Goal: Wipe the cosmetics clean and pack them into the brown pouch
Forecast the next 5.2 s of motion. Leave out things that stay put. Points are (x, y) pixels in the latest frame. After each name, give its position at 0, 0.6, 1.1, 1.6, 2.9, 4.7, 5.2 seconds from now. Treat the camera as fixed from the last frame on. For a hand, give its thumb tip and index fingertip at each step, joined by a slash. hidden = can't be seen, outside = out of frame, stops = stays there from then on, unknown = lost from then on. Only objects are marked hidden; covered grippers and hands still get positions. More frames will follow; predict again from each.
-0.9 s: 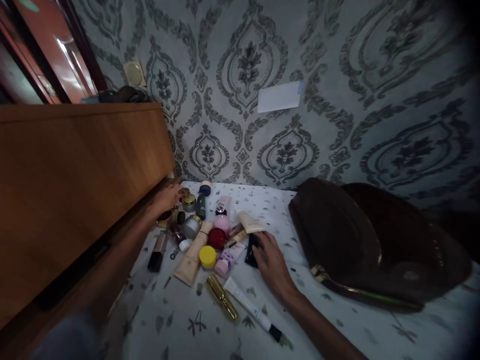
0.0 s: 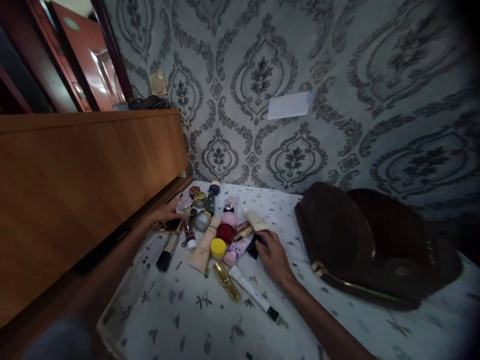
small black tube: (254, 246) (253, 246) (254, 244) (258, 236) stops
left hand: (183, 216)/(183, 201) (224, 214)/(228, 208) unknown
right hand: (257, 241)/(253, 233) (256, 242)/(252, 231) (258, 243)/(257, 224) (269, 240)/(274, 223) (245, 250)/(240, 242) (238, 257)/(233, 242) (238, 257)/(233, 242)

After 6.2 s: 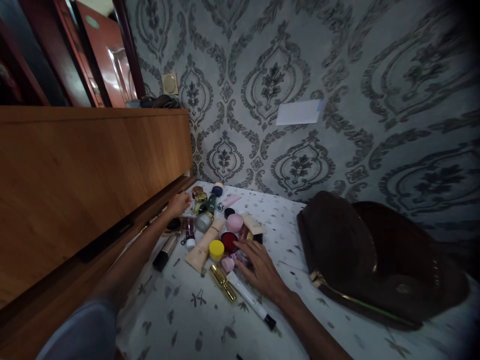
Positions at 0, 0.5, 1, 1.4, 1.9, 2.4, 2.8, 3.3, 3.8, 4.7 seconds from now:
slim lip gloss wand: (187, 201) (179, 195) stops
left hand: (191, 202)/(190, 199) (181, 191)/(179, 189) (211, 198)/(208, 200) (214, 206)/(211, 201) unknown

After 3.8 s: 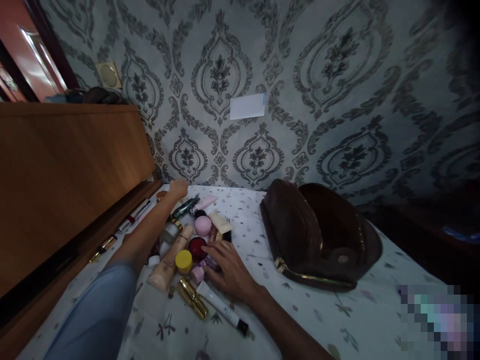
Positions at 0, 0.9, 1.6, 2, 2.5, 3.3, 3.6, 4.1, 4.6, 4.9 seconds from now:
white tube with black cap: (222, 307) (222, 307) (222, 307) (222, 307) (222, 307) (222, 307) (222, 307) (222, 307) (214, 293) (213, 292)
shiny gold tube: (193, 298) (193, 298) (193, 298) (193, 298) (200, 307) (200, 303) (201, 301) (199, 302) (193, 291) (195, 297)
right hand: (205, 266)/(199, 248) (203, 266)/(199, 250) (204, 264)/(201, 249) (226, 242)/(223, 235) (222, 228)/(220, 219) (220, 256)/(218, 242) (216, 256)/(216, 241) (222, 268)/(219, 254) (219, 306)/(213, 292) (222, 300)/(213, 290)

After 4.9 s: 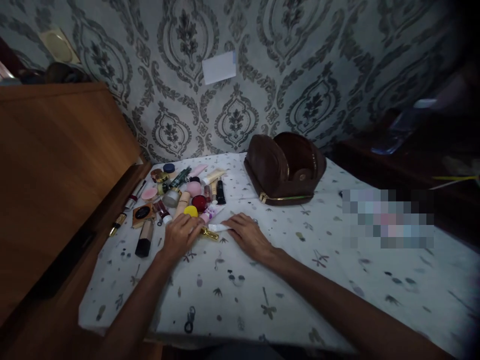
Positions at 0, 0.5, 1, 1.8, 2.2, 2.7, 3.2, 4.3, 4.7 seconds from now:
white tube with black cap: (220, 227) (224, 227) (220, 227) (222, 227) (216, 230) (234, 218) stops
left hand: (201, 223)/(200, 222) (203, 221)/(201, 221) (204, 221)/(205, 219) (203, 220)/(200, 227) (206, 228)/(200, 227) (200, 237)/(195, 232) (212, 233)/(208, 233) (158, 208)/(152, 200) (157, 210)/(152, 203)
right hand: (228, 229)/(220, 226) (234, 226)/(224, 218) (222, 214)/(214, 211) (219, 213)/(214, 214) (214, 223)/(206, 213) (208, 234)/(204, 231) (214, 235)/(207, 235) (215, 232)/(204, 229) (216, 233)/(205, 231)

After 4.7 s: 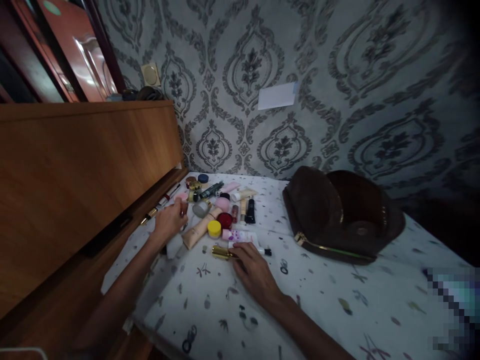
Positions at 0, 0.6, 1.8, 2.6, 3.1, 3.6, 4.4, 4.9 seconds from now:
red jar with gold lid: (191, 182) (191, 182) (191, 182) (191, 178) (181, 176) (225, 227) (250, 262) (241, 264)
white wipe: (174, 245) hidden (207, 243) (184, 194) (175, 198) (190, 259) (222, 291) (237, 252)
left hand: (185, 215)/(183, 206) (221, 225)/(219, 220) (227, 217)/(224, 213) (198, 181)/(198, 178) (185, 184)/(182, 173) (224, 243)/(232, 225) (215, 297)/(231, 284) (243, 249)/(247, 258)
right hand: (235, 257)/(225, 252) (235, 259)/(224, 254) (236, 258)/(225, 253) (239, 253)/(229, 247) (236, 251)/(230, 246) (234, 250)/(231, 236) (260, 262)/(249, 250) (243, 280)/(243, 256)

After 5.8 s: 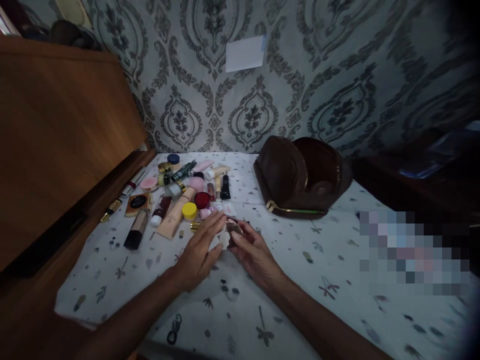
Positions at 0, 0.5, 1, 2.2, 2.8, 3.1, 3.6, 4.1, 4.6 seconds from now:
red jar with gold lid: (232, 232) (229, 241) (217, 244) (221, 236) (233, 237) (233, 237) (223, 248) (217, 257) (230, 241)
white wipe: (221, 240) (217, 242) (203, 226) (212, 232) (214, 246) (213, 239) (208, 243) (199, 253) (211, 249)
left hand: (219, 244)/(227, 218) (222, 242)/(230, 224) (209, 223)/(218, 217) (229, 244)/(226, 231) (216, 231)/(225, 218) (216, 234)/(216, 228) (216, 236)/(212, 247) (210, 230)/(207, 241) (212, 244)/(223, 236)
right hand: (233, 233)/(232, 221) (216, 255)/(222, 230) (216, 255)/(226, 240) (226, 238)/(225, 227) (222, 242)/(234, 223) (222, 241)/(234, 223) (215, 258)/(219, 236) (212, 269)/(215, 243) (227, 240)/(228, 226)

